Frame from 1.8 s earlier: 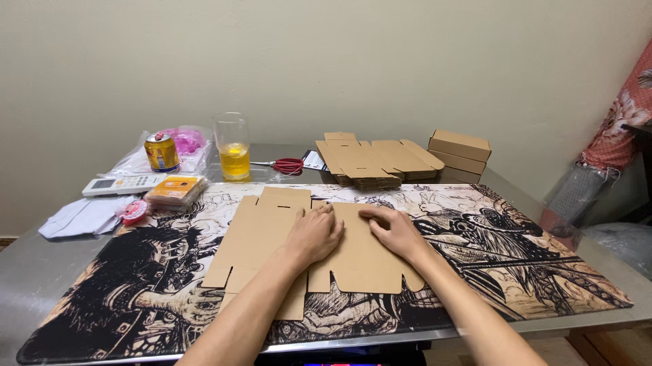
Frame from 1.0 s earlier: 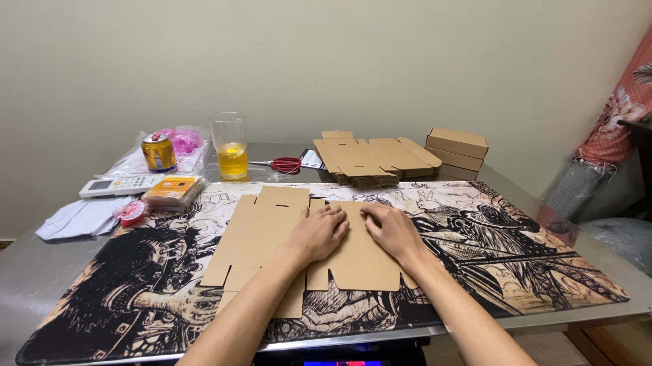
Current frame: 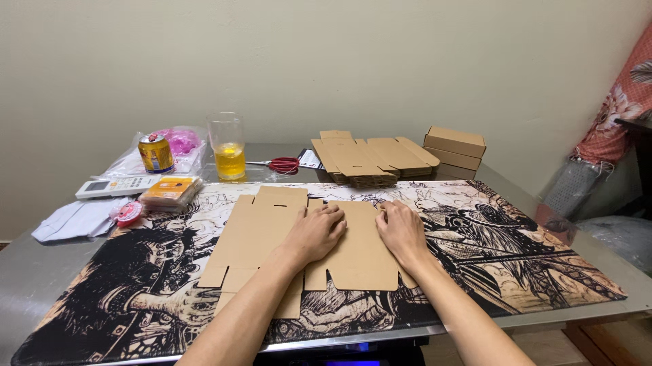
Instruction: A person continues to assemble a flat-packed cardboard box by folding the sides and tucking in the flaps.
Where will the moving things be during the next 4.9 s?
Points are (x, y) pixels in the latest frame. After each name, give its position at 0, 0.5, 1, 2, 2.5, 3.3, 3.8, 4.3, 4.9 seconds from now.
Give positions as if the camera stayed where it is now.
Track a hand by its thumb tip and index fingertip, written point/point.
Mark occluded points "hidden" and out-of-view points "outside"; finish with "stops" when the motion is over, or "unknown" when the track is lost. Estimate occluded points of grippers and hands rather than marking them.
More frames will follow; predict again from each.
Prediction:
left hand: (344, 224)/(346, 216) (344, 224)/(346, 216) (343, 224)/(346, 216) (347, 229)/(334, 217) (343, 227)/(327, 224) (345, 225)/(328, 213) stops
right hand: (384, 214)/(380, 212) (376, 215)/(371, 211) (386, 214)/(381, 213) (375, 217)/(371, 217) (373, 218)/(369, 214) (376, 216)/(370, 215) (373, 218)/(369, 216) (373, 233)/(372, 218) (378, 235)/(375, 218)

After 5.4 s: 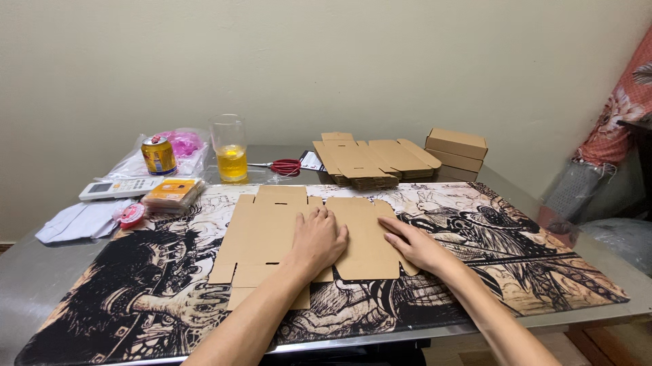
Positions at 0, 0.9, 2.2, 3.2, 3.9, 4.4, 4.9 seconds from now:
flat brown cardboard box blank: (310, 237) (309, 236) (309, 236) (327, 237) stops
left hand: (345, 226)/(330, 214) (345, 227)/(330, 214) (344, 226)/(330, 223) (363, 245)/(343, 230) stops
right hand: (386, 233)/(378, 218) (389, 245)/(378, 224) (411, 267)/(405, 251) (421, 258)/(421, 249) (426, 254)/(426, 251) (430, 251)/(431, 248) (427, 252)/(428, 254)

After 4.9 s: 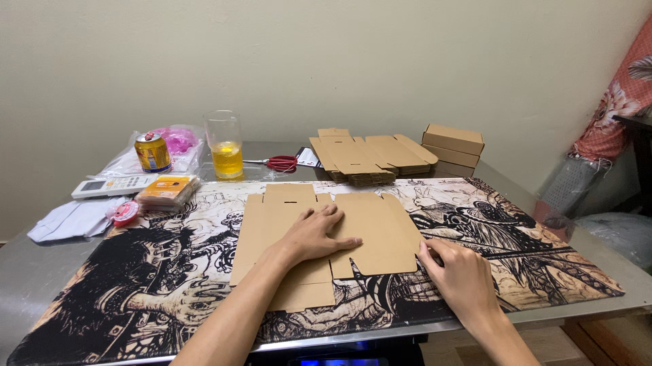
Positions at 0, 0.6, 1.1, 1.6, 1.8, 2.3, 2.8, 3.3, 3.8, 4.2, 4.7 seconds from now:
flat brown cardboard box blank: (325, 235) (326, 235) (326, 235) (326, 234) (326, 234) (326, 234) (327, 235) (334, 237) (340, 240) stops
left hand: (361, 242)/(337, 232) (361, 242)/(339, 231) (360, 242)/(340, 228) (361, 243)/(339, 230) (361, 243)/(340, 229) (366, 253)/(343, 223) (366, 259)/(345, 223) (373, 259)/(353, 217) (375, 263)/(355, 222) (362, 238)/(342, 211) (346, 229)/(341, 211)
right hand: (425, 249)/(426, 251) (422, 251)/(424, 252) (423, 251)/(424, 252) (416, 254)/(417, 253) (409, 258)/(409, 257) (408, 258)/(407, 254) (403, 260)/(402, 258) (403, 262)/(398, 249) (397, 268)/(392, 261) (401, 261)/(398, 250) (380, 273)/(365, 254)

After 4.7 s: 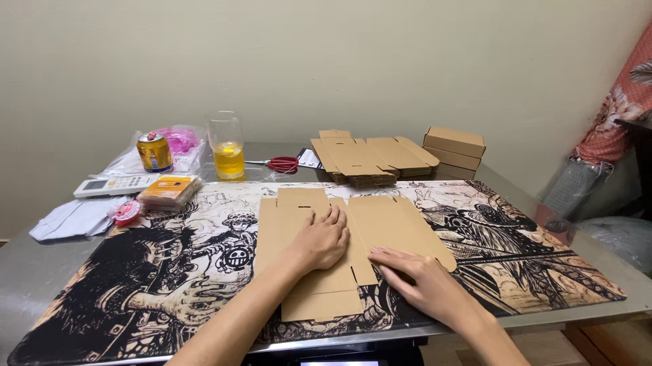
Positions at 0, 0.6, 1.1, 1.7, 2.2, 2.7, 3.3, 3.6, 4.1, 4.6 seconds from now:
left hand: (348, 229)/(343, 212) (340, 223)/(334, 209) (339, 221)/(338, 209) (341, 218)/(341, 214) (340, 218)/(341, 213) (340, 218)/(340, 214) (340, 219)/(341, 214) (340, 219)/(339, 212) (315, 211)/(302, 201) (312, 211)/(302, 201)
right hand: (382, 274)/(367, 255) (351, 228)/(341, 213) (343, 220)/(336, 205) (343, 220)/(335, 206) (344, 221)/(336, 206) (344, 222)/(335, 206) (344, 221)/(335, 206) (344, 221)/(335, 207) (335, 213)/(339, 205) (321, 214)/(334, 202)

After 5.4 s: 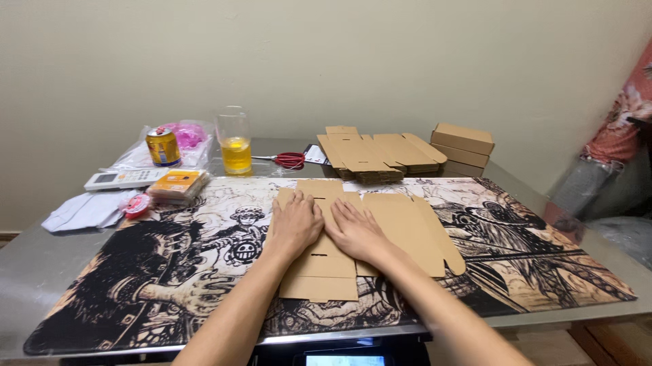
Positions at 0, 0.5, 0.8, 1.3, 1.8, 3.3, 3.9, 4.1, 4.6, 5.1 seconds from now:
right hand: (325, 224)/(333, 206) (375, 240)/(377, 214) (327, 235)/(337, 210) (402, 220)/(409, 202) (409, 219)/(413, 203) (401, 209)/(405, 202) (402, 209)/(403, 202) (402, 209)/(403, 202) (393, 210)/(401, 210) (382, 207)/(384, 207)

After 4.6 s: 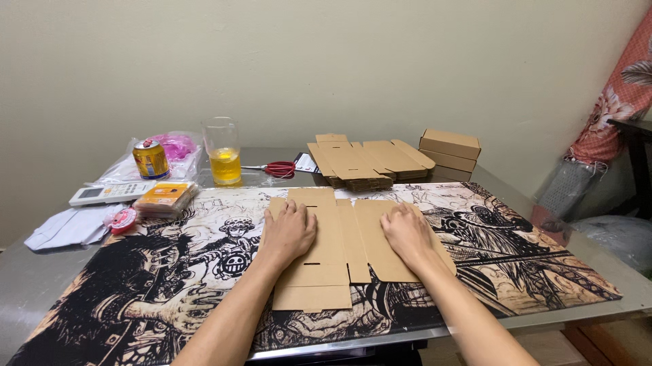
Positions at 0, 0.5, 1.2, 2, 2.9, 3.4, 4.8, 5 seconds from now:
left hand: (313, 214)/(304, 206) (313, 214)/(304, 206) (312, 214)/(304, 206) (312, 215)/(304, 206) (312, 215)/(305, 208) (312, 214)/(305, 208) (343, 227)/(340, 218) (342, 228)/(340, 218)
right hand: (383, 217)/(392, 216) (372, 214)/(374, 214) (372, 215)/(376, 223) (367, 214)/(367, 213) (370, 215)/(374, 220) (348, 221)/(344, 213) (357, 220)/(349, 215) (359, 220)/(349, 214)

